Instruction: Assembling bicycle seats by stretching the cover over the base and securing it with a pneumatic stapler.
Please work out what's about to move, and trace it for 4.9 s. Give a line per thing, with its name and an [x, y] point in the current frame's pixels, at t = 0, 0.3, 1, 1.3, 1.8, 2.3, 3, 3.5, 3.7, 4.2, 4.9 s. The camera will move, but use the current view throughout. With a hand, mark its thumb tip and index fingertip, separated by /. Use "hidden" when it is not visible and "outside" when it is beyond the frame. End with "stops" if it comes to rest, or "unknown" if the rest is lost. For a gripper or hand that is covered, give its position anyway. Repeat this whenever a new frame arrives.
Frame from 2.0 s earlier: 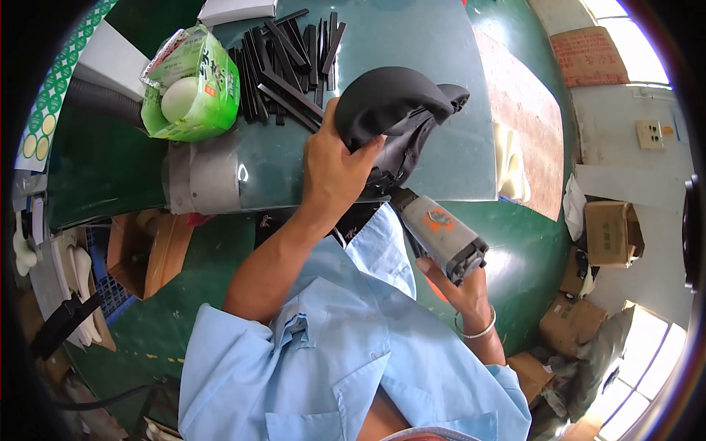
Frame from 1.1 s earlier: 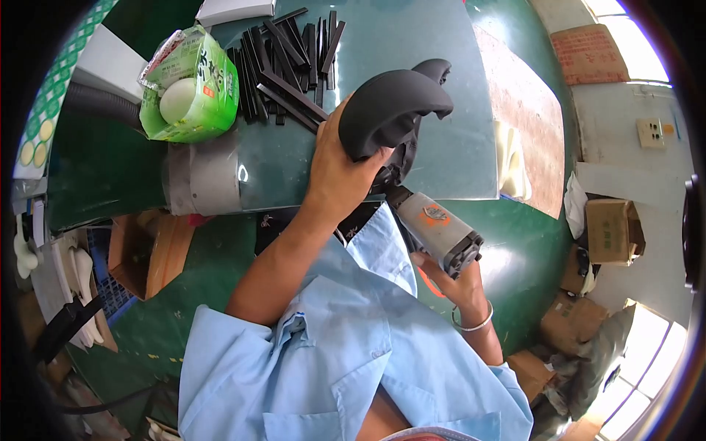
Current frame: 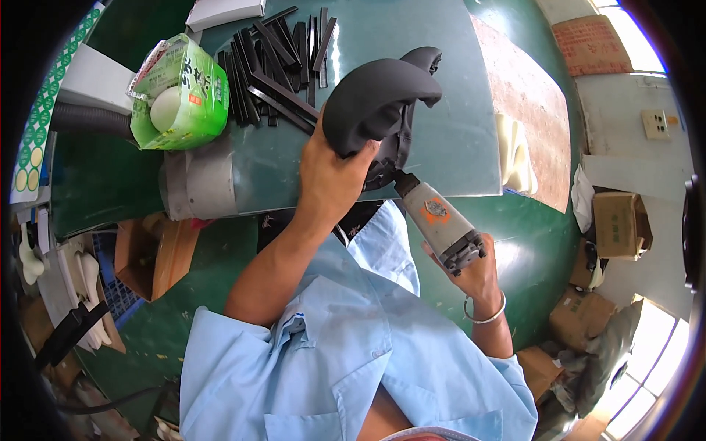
black bicycle seat: [378, 114] [374, 110] [354, 111] [351, 106] [366, 111] [368, 114] [367, 113] [397, 128] [415, 108] [390, 101] [374, 103]
gray pneumatic stapler: [439, 224] [434, 215] [432, 228] [427, 227] [425, 226] [435, 227] [408, 230] [429, 240] [458, 240] [452, 227] [473, 225]
left hand: [374, 136]/[357, 107] [379, 134]/[354, 96] [348, 134]/[331, 111] [351, 147]/[334, 124] [336, 128]/[319, 70] [329, 159]/[313, 116] [333, 159]/[312, 118] [384, 90]/[367, 83] [390, 79]/[391, 67] [363, 85]/[358, 66] [334, 105]/[326, 90]
right hand: [426, 250]/[436, 231] [435, 246]/[440, 212] [412, 265]/[420, 226] [414, 252]/[401, 242] [409, 255]/[417, 224] [408, 256]/[415, 235] [389, 265]/[392, 235] [411, 274]/[420, 246] [438, 268]/[445, 240] [434, 256]/[435, 232] [465, 245]/[445, 230]

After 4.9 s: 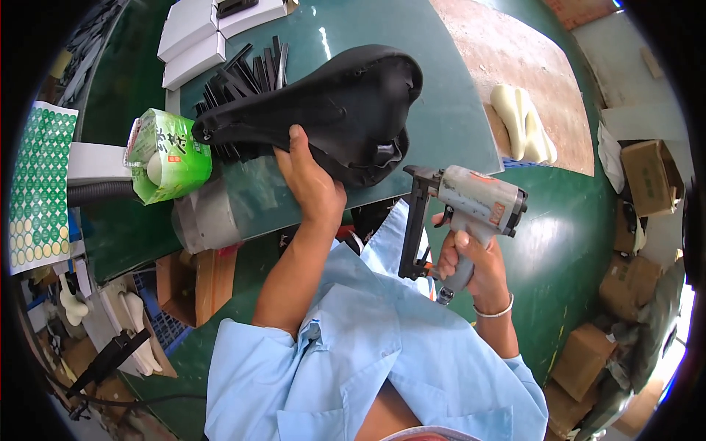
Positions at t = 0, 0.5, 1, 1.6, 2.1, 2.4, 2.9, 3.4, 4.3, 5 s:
black bicycle seat: [336, 112] [339, 125] [336, 148] [351, 143] [352, 140] [347, 139] [344, 143] [320, 142] [223, 227] [223, 227]
gray pneumatic stapler: [466, 209] [443, 216] [452, 209] [445, 224] [419, 236] [416, 245] [387, 260] [446, 204] [424, 91] [424, 91]
left hand: [295, 126]/[293, 113] [300, 148]/[290, 127] [305, 185]/[245, 137] [328, 186]/[302, 157] [333, 188]/[305, 163] [327, 182]/[307, 160] [324, 174]/[308, 164] [298, 155]/[276, 137] [65, 210]/[59, 207] [64, 210]/[61, 193]
right hand: [457, 232]/[440, 220] [431, 242]/[419, 235] [437, 245]/[436, 219] [425, 257]/[431, 242] [396, 277]/[406, 248] [399, 283]/[410, 244] [380, 294]/[383, 261] [447, 260]/[449, 229] [321, 57]/[304, 21] [57, 197]/[32, 209]

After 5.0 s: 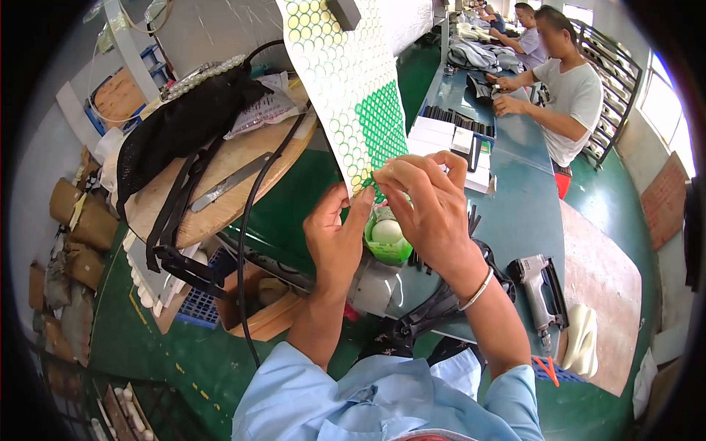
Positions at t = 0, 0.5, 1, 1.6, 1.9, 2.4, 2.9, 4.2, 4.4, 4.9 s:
black bicycle seat: [447, 298] [447, 298] [447, 298] [447, 298] [447, 298] [475, 283] [452, 275] [352, 198] [379, 182] [379, 182]
small round green sticker: hidden [382, 176] [460, 280] [453, 293] [449, 299] [443, 303] hidden hidden hidden hidden
left hand: [369, 191]/[369, 179] [369, 193]/[369, 182] [350, 274]/[355, 270] [369, 301]/[374, 301] [371, 299]/[376, 298] [427, 333]/[422, 292] [355, 339]/[398, 333] [310, 222]/[288, 215] [289, 277]/[275, 275] [438, 346]/[435, 339]
right hand: [390, 186]/[392, 173] [395, 184]/[407, 159] [467, 284]/[478, 272] [454, 314]/[451, 302] [457, 318]/[452, 303] [527, 303]/[533, 295] [513, 308]/[513, 306] [510, 312]/[511, 309] [508, 311]/[510, 308] [503, 311]/[506, 309]

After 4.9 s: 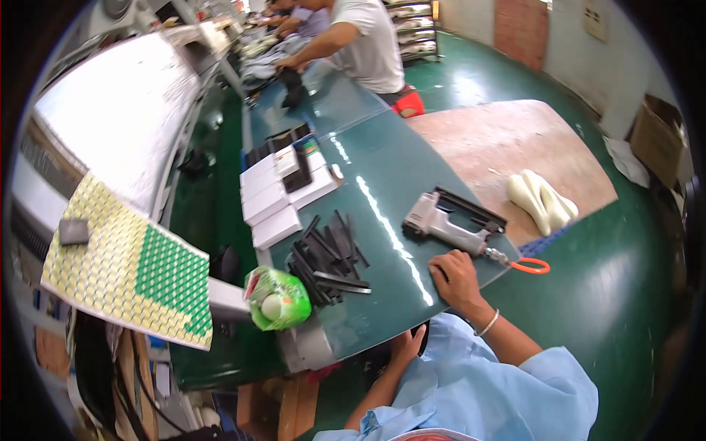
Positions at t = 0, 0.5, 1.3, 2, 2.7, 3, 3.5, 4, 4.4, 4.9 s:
left hand: [422, 326]/[415, 322] [418, 325]/[420, 326] [414, 326]/[415, 328] stops
right hand: [434, 269]/[435, 266] [437, 268]/[437, 264] [429, 269]/[432, 266] [427, 271]/[429, 267] [423, 414]/[352, 421] outside [428, 431]/outside [387, 422]/[301, 438] [401, 400]/[305, 426] [424, 377]/[319, 425]

